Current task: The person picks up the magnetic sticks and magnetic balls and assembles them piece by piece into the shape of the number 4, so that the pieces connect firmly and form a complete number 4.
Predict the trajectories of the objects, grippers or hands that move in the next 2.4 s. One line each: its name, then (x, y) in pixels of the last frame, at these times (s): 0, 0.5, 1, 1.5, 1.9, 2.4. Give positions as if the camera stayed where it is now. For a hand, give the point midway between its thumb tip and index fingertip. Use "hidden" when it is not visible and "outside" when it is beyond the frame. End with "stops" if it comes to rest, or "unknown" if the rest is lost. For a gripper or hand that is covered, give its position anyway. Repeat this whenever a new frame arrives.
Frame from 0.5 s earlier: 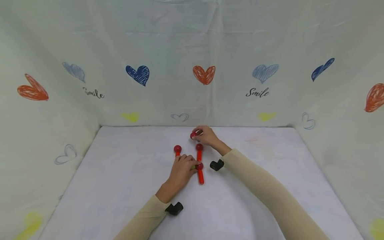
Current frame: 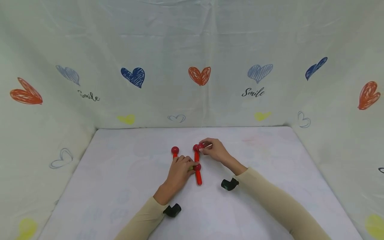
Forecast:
red magnetic ball: (201, 147) (207, 164) (207, 183) (204, 191) (202, 189) (200, 190)
right hand: (198, 148) (205, 166) (205, 186) (202, 193) (201, 192) (198, 192)

